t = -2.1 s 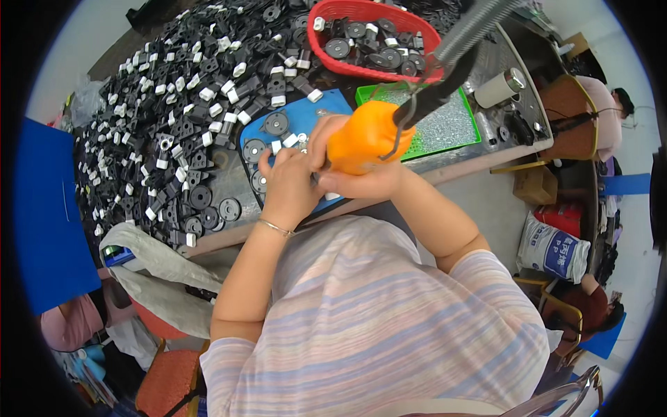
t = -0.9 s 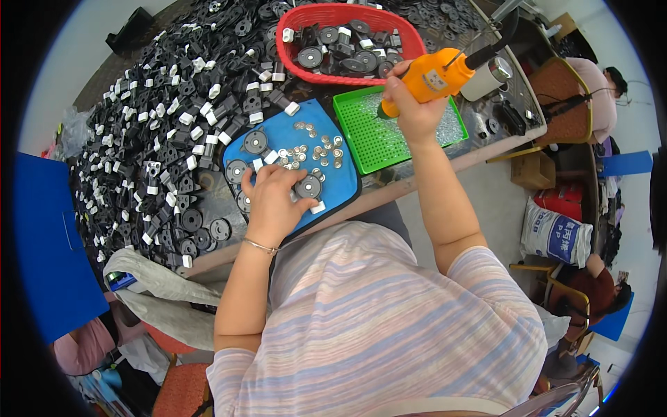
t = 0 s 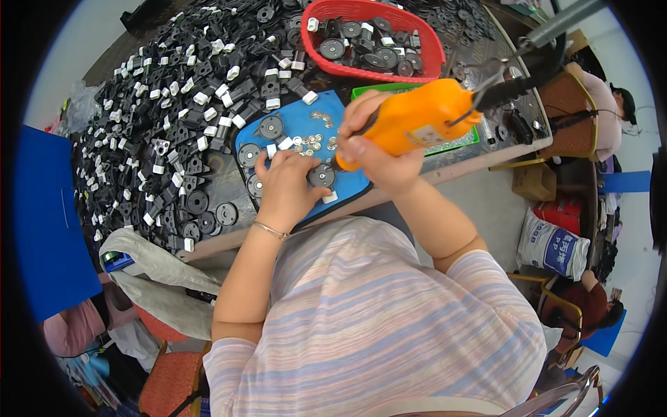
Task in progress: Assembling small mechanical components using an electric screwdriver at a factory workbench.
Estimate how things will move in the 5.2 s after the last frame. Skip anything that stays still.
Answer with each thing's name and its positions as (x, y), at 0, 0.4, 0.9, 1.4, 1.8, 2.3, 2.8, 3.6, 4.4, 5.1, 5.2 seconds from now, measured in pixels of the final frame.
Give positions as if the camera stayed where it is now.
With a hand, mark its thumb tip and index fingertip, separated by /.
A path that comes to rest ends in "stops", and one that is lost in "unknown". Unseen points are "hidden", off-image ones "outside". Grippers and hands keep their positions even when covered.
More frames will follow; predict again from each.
orange electric screwdriver: (412, 122) (374, 124) (351, 132) (455, 126) (475, 154) (460, 114) (454, 129) (445, 145) (484, 145) (503, 143) (524, 151)
black pulley assembly with white end: (322, 176) (321, 177) (317, 180) (321, 177) outside hidden hidden hidden hidden hidden hidden
left hand: (325, 194)/(316, 166) (325, 193)/(319, 168) (325, 186)/(319, 159) (322, 192)/(317, 164) (362, 111)/(356, 67) (448, 302)/(445, 297) (451, 292)/(451, 286) (454, 295)/(458, 288) (414, 265)/(416, 242) (294, 218)/(266, 194) (295, 218)/(268, 192)
right hand: (345, 145)/(355, 123) (317, 149)/(325, 130) (300, 169)/(304, 145) (416, 176)/(406, 147) (448, 188)/(441, 160) (428, 145)/(422, 115) (422, 156)/(420, 128) (411, 171)/(408, 140) (461, 157)/(459, 127) (465, 134)/(479, 121) (490, 147)/(498, 130)

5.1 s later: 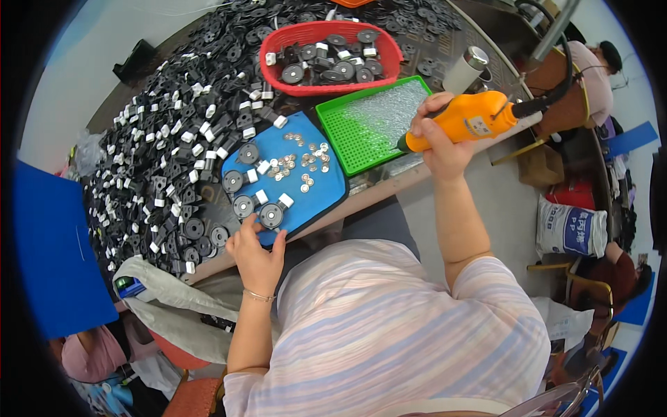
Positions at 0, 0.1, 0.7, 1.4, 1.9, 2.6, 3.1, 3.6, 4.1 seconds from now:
orange electric screwdriver: (464, 121) (487, 122) (504, 145) (499, 146) (499, 149) (493, 153) stops
left hand: (284, 235)/(255, 215) (285, 235)/(255, 213) (412, 139)/(418, 127) (365, 149)/(379, 141) (379, 145)/(376, 114) (381, 145)/(374, 108) (351, 162)/(350, 140) (352, 168)/(361, 164) (349, 130)/(353, 124)
right hand: (422, 121)/(433, 105) (447, 127)/(453, 107) (469, 156)/(475, 134) (465, 159)/(472, 135) (464, 162)/(471, 141) (457, 173)/(470, 142) (460, 170)/(465, 146) (456, 173)/(467, 142) (456, 174)/(468, 143)

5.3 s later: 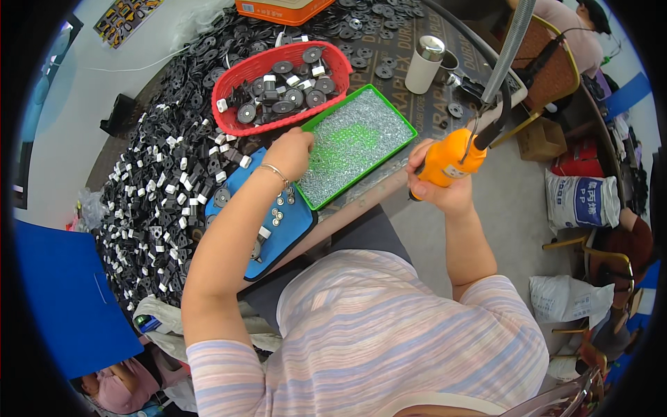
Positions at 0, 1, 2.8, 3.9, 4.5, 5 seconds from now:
orange electric screwdriver: (450, 161) (447, 163) (450, 152) (452, 155) (446, 166) (414, 168)
green screw tray: (349, 145) (349, 145) (350, 146) (350, 153) (331, 161) (331, 161)
left hand: (303, 155)/(305, 152) (329, 155)/(333, 149) (289, 154)/(281, 168) (296, 170)/(290, 182) (250, 225)/(241, 223) (271, 265)/(238, 230)
right hand: (412, 188)/(416, 160) (409, 196)/(416, 161) (416, 180)/(422, 151) (412, 179)/(422, 150) (417, 188)/(419, 158) (395, 194)/(389, 156)

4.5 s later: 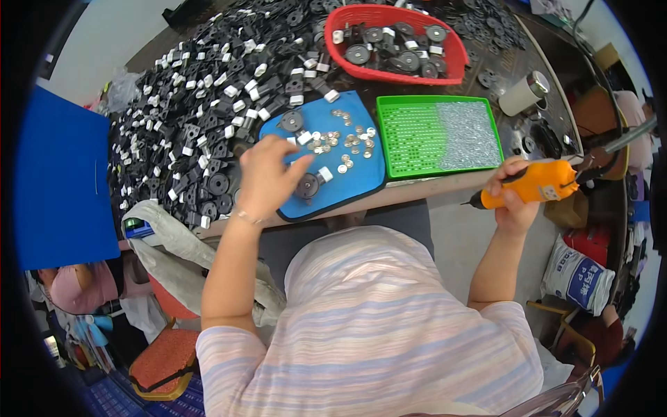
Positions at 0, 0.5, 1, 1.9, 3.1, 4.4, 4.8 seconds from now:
orange electric screwdriver: (528, 186) (523, 174) (523, 176) (477, 132) (448, 130) (458, 118) (463, 115)
black pulley assembly with white end: (306, 186) (306, 186) (308, 187) (358, 174) stops
left hand: (311, 162)/(300, 157) (312, 212)/(296, 162) (315, 208)/(309, 157) (360, 200)/(359, 142) (367, 193)/(361, 161) stops
right hand: (498, 193)/(508, 169) (501, 189)/(501, 154) (497, 190)/(498, 158) (432, 131)/(444, 113) (377, 148)/(388, 132) (409, 129)/(415, 111) (415, 126)/(424, 109)

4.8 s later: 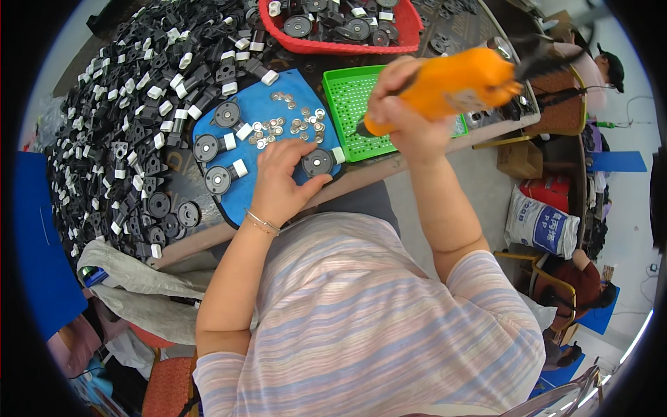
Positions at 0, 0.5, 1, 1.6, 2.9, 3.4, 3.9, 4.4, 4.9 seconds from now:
orange electric screwdriver: (443, 90) (406, 108) (375, 99) (433, 84) (413, 126) (408, 133) (428, 128) (446, 135) (447, 136)
left hand: (324, 181)/(314, 148) (324, 177)/(315, 147) (325, 179)/(316, 150) (324, 180)/(314, 147) (322, 179)/(316, 147) (321, 180)/(318, 148) (319, 178)/(319, 160) (321, 178)/(314, 170) (320, 177)/(314, 167)
right hand: (385, 104)/(395, 83) (321, 143)/(332, 115) (305, 151)/(309, 123) (378, 99)/(389, 76) (330, 162)/(340, 133) (324, 168)/(333, 141) (347, 160)/(356, 127) (361, 164)/(377, 130) (365, 164)/(380, 127)

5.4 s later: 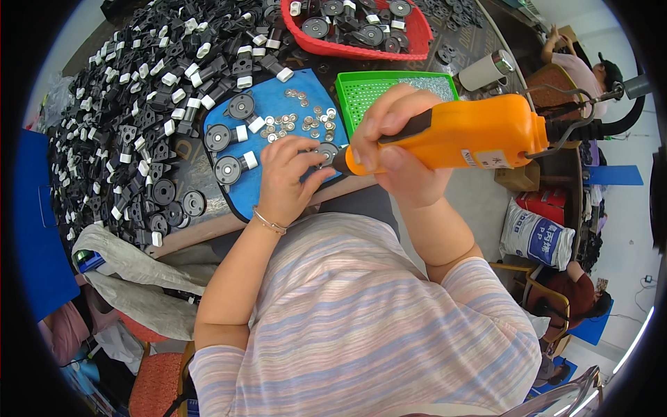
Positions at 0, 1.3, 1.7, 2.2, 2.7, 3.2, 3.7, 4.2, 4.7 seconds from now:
orange electric screwdriver: (450, 136) (464, 90) (457, 102) (449, 99) (479, 104) (458, 115) (406, 108) (334, 89) (442, 70)
black pulley assembly with white end: (228, 170) (228, 170) (228, 170) (228, 170) (228, 170) (229, 171) (281, 162) stops
left hand: (330, 175)/(322, 156) (337, 176)/(329, 143) (331, 175)/(324, 142) (332, 176)/(323, 141) (255, 185)/(212, 153) (261, 170)/(206, 139) (302, 189)/(270, 126) (298, 177)/(277, 151) (296, 177)/(276, 151)
right hand: (375, 154)/(387, 123) (426, 108)/(423, 70) (414, 96)/(423, 80) (405, 95)/(413, 81) (453, 100)/(454, 75) (427, 118)/(424, 89) (329, 133)/(336, 101) (268, 130)/(273, 103) (369, 88)/(364, 52)

